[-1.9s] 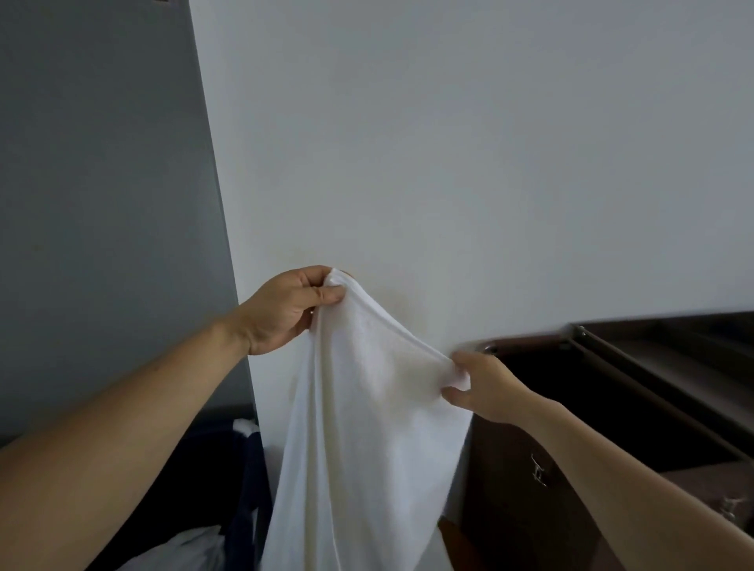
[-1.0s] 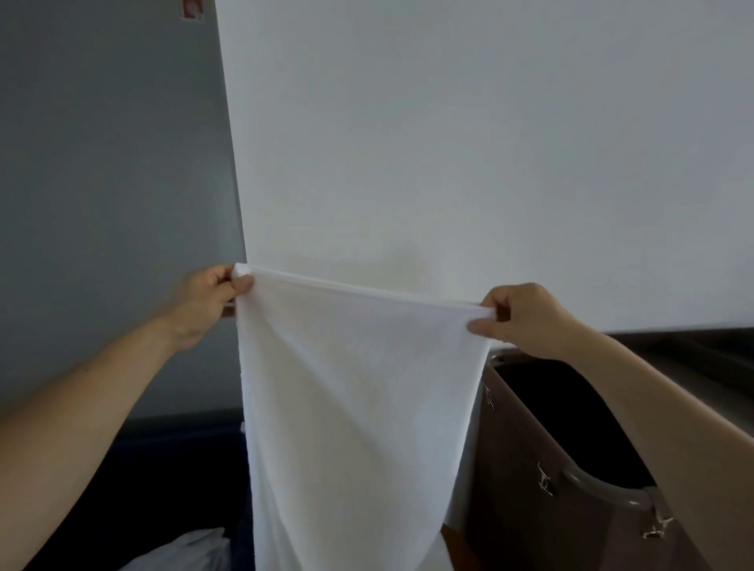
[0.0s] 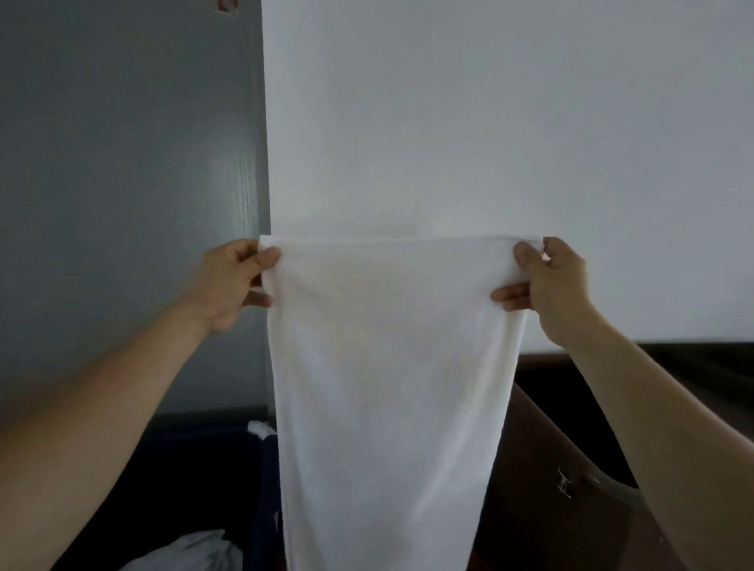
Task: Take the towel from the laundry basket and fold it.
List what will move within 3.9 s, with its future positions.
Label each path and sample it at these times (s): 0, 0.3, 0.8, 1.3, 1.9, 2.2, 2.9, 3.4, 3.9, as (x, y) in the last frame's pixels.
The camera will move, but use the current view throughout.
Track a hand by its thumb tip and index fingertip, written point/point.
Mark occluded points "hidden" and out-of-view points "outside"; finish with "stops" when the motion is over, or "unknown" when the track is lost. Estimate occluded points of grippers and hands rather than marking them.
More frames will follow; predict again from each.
white towel: (391, 394) (402, 387) (408, 356) (433, 353) outside outside outside outside outside
left hand: (276, 249)/(280, 251) (286, 246)/(289, 252) (299, 211)/(299, 217) (297, 244)/(299, 246) outside outside (316, 568)/outside (318, 554)/(312, 556) outside
right hand: (517, 245)/(516, 253) (527, 243)/(529, 252) (509, 213)/(512, 220) (537, 247)/(540, 255) outside outside (455, 563)/outside (450, 547)/(454, 554) outside

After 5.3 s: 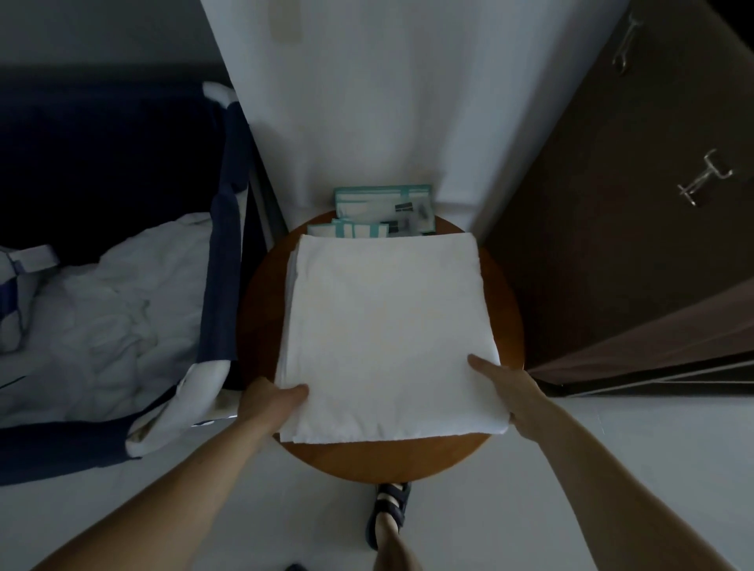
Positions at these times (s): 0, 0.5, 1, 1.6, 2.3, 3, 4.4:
white towel: (392, 341) (391, 340) (393, 340) (394, 340) (401, 200) (389, 337) (392, 313)
left hand: (308, 385)/(280, 388) (309, 382)/(285, 394) (317, 378)/(296, 385) (316, 384)/(291, 390) (274, 154)/(269, 152) (295, 376)/(287, 378) (243, 246)/(217, 206)
right hand: (465, 358)/(479, 373) (465, 356)/(477, 366) (469, 364)/(484, 365) (470, 367)/(484, 369) (526, 146)/(533, 142) (484, 346)/(494, 349) (292, 246)/(299, 211)

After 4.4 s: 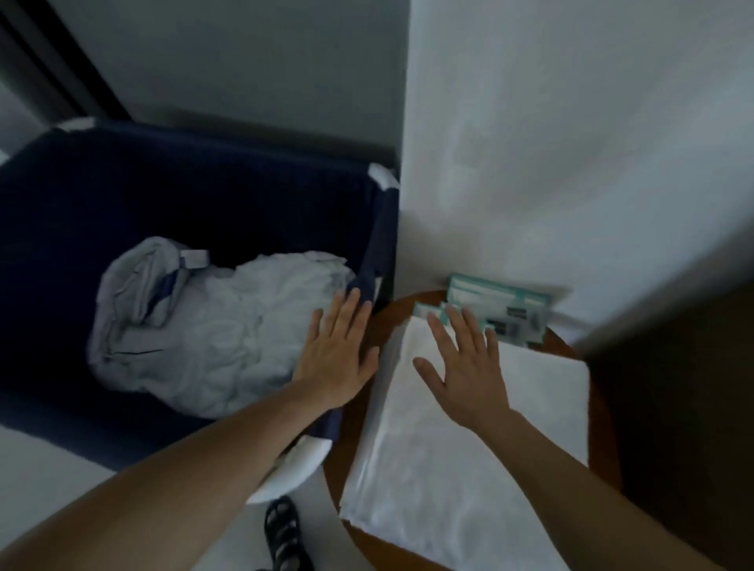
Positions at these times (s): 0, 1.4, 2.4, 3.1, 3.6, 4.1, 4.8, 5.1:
white towel: (242, 336) (243, 328) (430, 235) (496, 443) (495, 455) (573, 450) (546, 482) (577, 521)
left hand: (377, 343)/(365, 295) (239, 357)/(250, 306) (485, 134)/(477, 50) (433, 387)/(430, 377) (436, 392)/(430, 391) (604, 255)/(558, 275) (505, 342)/(486, 337) (752, 351)/(717, 350)
right hand: (419, 355)/(431, 318) (245, 329)/(254, 311) (505, 105)/outside (554, 473)/(586, 426) (536, 498)/(565, 441) (596, 354)/(642, 285) outside (736, 311)/outside

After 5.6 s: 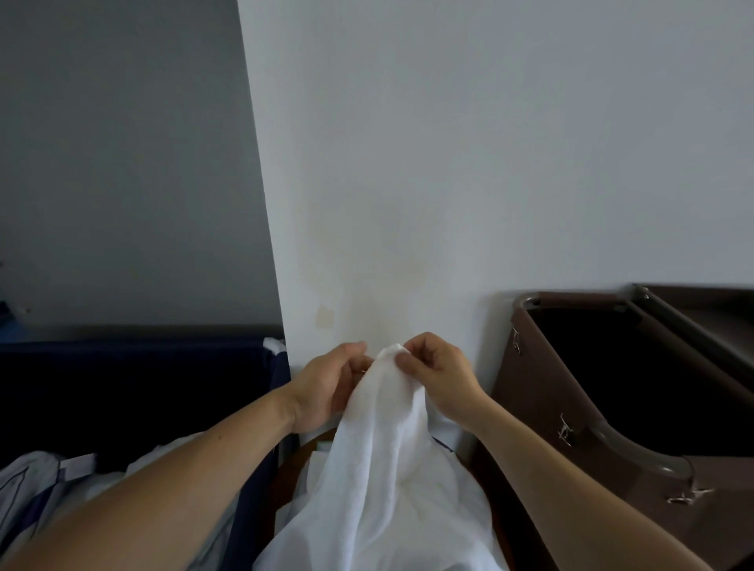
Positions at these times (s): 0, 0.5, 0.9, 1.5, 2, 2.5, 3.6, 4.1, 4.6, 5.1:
white towel: (379, 483) (378, 480) (378, 485) (390, 438) (420, 401) (428, 393) (429, 393) (429, 395) (425, 407) (397, 443)
left hand: (373, 349)/(399, 377) (374, 351)/(389, 359) (390, 362)/(396, 376) (387, 349)/(376, 365) (397, 361)/(409, 341) (401, 351)/(387, 366) (345, 366)/(351, 361) (332, 361)/(337, 346) (339, 347)/(334, 356) (408, 335)/(403, 344)
right hand: (398, 356)/(404, 360) (395, 351)/(396, 358) (395, 357)/(404, 368) (429, 270)/(433, 286) (457, 195)/(464, 214) (460, 172)/(468, 191) (519, 164)/(518, 182) (526, 175)/(525, 191) (481, 229)/(493, 231) (404, 328)/(417, 334)

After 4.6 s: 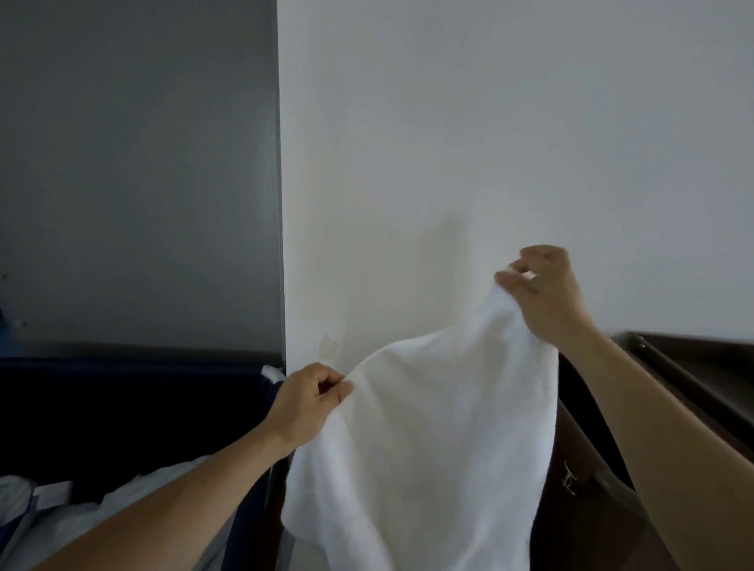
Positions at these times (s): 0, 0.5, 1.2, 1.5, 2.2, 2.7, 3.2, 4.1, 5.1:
white towel: (436, 447) (409, 484) (457, 437) (451, 438) (428, 454) (412, 497) (415, 489) (411, 340) (375, 372)
left hand: (351, 381)/(346, 390) (423, 374)/(416, 381) (344, 410)/(332, 423) (305, 419)/(300, 432) (356, 337)/(356, 365) (383, 375)/(392, 400) (399, 371)/(400, 378) (433, 153)/(441, 165) (323, 235)/(322, 243)
right hand: (495, 275)/(506, 278) (418, 366)/(430, 373) (506, 280)/(516, 292) (510, 284)/(520, 296) (459, 305)/(467, 316) (401, 368)/(401, 385) (408, 393)/(381, 375) (452, 262)/(435, 230) (478, 373)/(485, 364)

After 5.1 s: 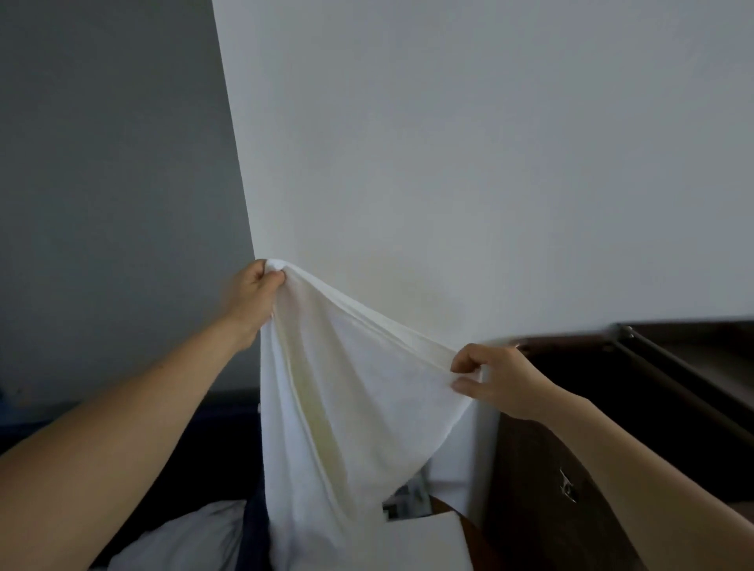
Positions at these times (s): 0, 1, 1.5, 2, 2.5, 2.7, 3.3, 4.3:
white towel: (348, 400) (333, 443) (325, 457) (326, 455) (324, 442) (325, 445) (341, 413) (352, 338)
left hand: (283, 271)/(283, 279) (272, 314)/(281, 323) (268, 330)/(282, 337) (252, 329)/(266, 336) (227, 335)/(236, 345) (231, 334)/(242, 342) (250, 289)/(262, 293) (208, 189)/(215, 191)
right hand: (452, 388)/(456, 379) (437, 464)/(429, 458) (424, 487)/(411, 480) (423, 443)/(428, 448) (447, 391)/(449, 399) (424, 421)/(449, 422) (448, 359)/(457, 364) (468, 154)/(471, 158)

